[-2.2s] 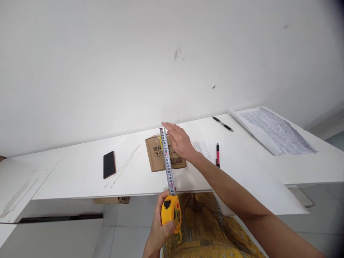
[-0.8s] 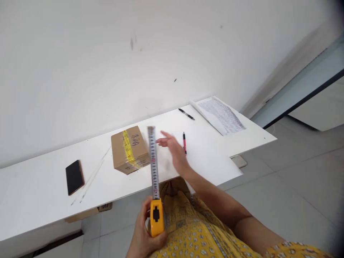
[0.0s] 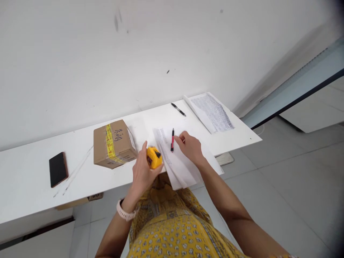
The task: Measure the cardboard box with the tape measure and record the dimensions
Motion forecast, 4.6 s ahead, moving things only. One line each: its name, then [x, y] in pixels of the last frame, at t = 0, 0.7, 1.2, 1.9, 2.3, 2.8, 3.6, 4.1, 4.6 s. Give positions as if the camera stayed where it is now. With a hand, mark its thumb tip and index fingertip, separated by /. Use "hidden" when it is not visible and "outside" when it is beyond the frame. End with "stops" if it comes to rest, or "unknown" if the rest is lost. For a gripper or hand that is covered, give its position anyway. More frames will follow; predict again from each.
yellow tape measure: [154, 157] [147, 141] stops
red and black pen: [173, 140] [182, 135] [182, 142] [180, 141] [179, 141] [179, 141] [179, 140] [179, 140] [182, 142]
left hand: [160, 163]/[146, 142] [170, 156]/[169, 147] [176, 174]/[170, 150] unknown
right hand: [173, 138]/[179, 143] [176, 132]/[177, 130] [166, 140]/[169, 143] [168, 140]/[175, 144] [168, 141]/[175, 144] [168, 140]/[176, 144] [170, 140]/[176, 144] [170, 140]/[177, 143] [174, 136]/[176, 138]

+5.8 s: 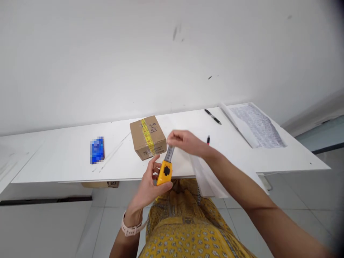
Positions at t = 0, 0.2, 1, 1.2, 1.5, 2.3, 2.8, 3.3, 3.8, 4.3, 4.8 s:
yellow tape measure: [165, 173] [165, 185] [171, 181] [174, 183] [153, 178] [181, 163] [177, 169] [170, 169] [169, 187] [155, 162] [151, 122]
cardboard box with yellow tape: [148, 138] [148, 138] [155, 137] [156, 135] [151, 137] [171, 124] stops
left hand: [173, 182]/[161, 156] [168, 183]/[166, 166] [173, 173]/[173, 168] [179, 175]/[177, 170] [159, 176]/[159, 167] [190, 159]/[181, 154] [184, 164]/[178, 159] [179, 170]/[175, 157] [176, 200]/[178, 181] [157, 166]/[162, 152] [152, 115]/[154, 117]
right hand: [165, 140]/[169, 143] [148, 111]/[152, 116] [152, 115]/[160, 121] [161, 114]/[167, 120] [157, 114]/[160, 121] [170, 104]/[176, 111] [167, 107]/[174, 114] [181, 93]/[178, 103] [225, 109]/[202, 117] [182, 137]/[183, 142] [188, 124]/[195, 133]

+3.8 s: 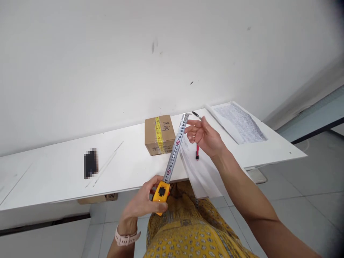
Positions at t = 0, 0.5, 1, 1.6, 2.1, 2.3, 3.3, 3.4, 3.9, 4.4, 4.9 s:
yellow tape measure: [161, 196] [146, 172] [139, 132] [137, 136] [132, 136] [132, 136] [155, 182] [154, 183] [144, 161] [157, 155] [163, 153]
left hand: [168, 208]/[169, 188] [147, 175]/[152, 161] [139, 125]/[143, 127] [138, 131]/[141, 131] [132, 132]/[137, 131] [133, 131]/[138, 130] [152, 187]/[161, 169] [153, 187]/[160, 169] [144, 159]/[144, 152] [158, 155]/[155, 146] [166, 149]/[164, 143]
right hand: [202, 116]/[185, 123] [167, 145]/[171, 149] [174, 131]/[182, 138] [169, 134]/[166, 134] [172, 136]/[166, 133] [172, 135]/[166, 134] [167, 154]/[162, 154] [167, 157]/[161, 155] [172, 142]/[174, 128] [171, 129]/[167, 124] [172, 128]/[161, 125]

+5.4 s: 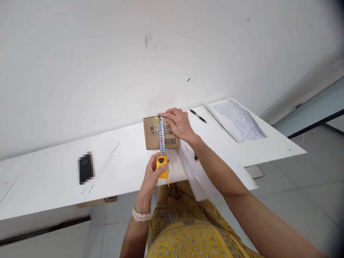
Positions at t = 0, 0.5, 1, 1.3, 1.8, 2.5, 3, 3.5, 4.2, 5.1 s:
yellow tape measure: [162, 166] [162, 167] [161, 189] [184, 192] [198, 168] [190, 176] stops
cardboard box with yellow tape: [161, 133] [161, 133] [152, 138] stops
red and black pen: [196, 156] [196, 156] [196, 156] [196, 156] [197, 146] [205, 146] stops
left hand: [166, 165]/[162, 155] [165, 168]/[161, 156] [166, 193]/[160, 172] [190, 206]/[184, 175] [205, 178]/[202, 159] [198, 181]/[192, 157] [197, 181]/[189, 158] stops
right hand: [168, 117]/[158, 115] [168, 117]/[159, 115] [176, 139]/[163, 134] [211, 146]/[202, 144] [197, 139]/[201, 139] [200, 141]/[202, 143] [191, 146]/[194, 149] [191, 146]/[198, 150] stops

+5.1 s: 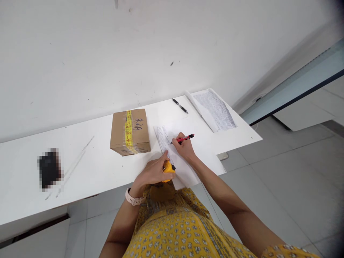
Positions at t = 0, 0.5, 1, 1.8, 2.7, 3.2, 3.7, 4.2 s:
yellow tape measure: [168, 169] [168, 169] [169, 169] [160, 175] [130, 175] [133, 179] [133, 178] [111, 206]
cardboard box with yellow tape: [130, 132] [130, 132] [130, 132] [130, 132] [130, 136] [130, 139] [130, 139] [126, 142]
red and black pen: [183, 139] [183, 139] [184, 139] [185, 157] stops
left hand: [176, 175]/[170, 150] [176, 174]/[170, 150] [176, 175]/[169, 151] [166, 188]/[164, 159] [122, 172]/[133, 163] [123, 174]/[136, 167] [125, 173]/[138, 167] [110, 210]/[124, 182]
right hand: [173, 139]/[179, 143] [173, 139]/[179, 143] [173, 139]/[180, 143] [174, 154]/[168, 156] [126, 105]/[133, 111] [127, 114]/[129, 117] [127, 113]/[132, 118] [160, 108]/[150, 110]

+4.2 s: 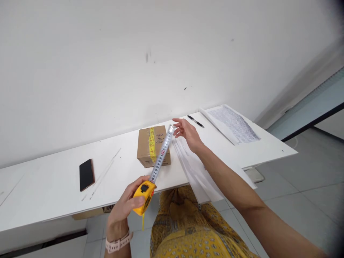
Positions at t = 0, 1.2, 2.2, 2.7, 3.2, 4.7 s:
yellow tape measure: [144, 196] [127, 150] [126, 152] [127, 154] [165, 205] [160, 171]
left hand: [144, 197]/[152, 180] [124, 143]/[128, 146] [124, 146]/[128, 149] [124, 147]/[130, 150] [169, 214]/[169, 186] [165, 172]/[162, 161]
right hand: [180, 120]/[171, 122] [162, 142]/[161, 134] [162, 143]/[162, 136] [163, 143]/[164, 139] [158, 147]/[154, 143] [161, 129]/[149, 128]

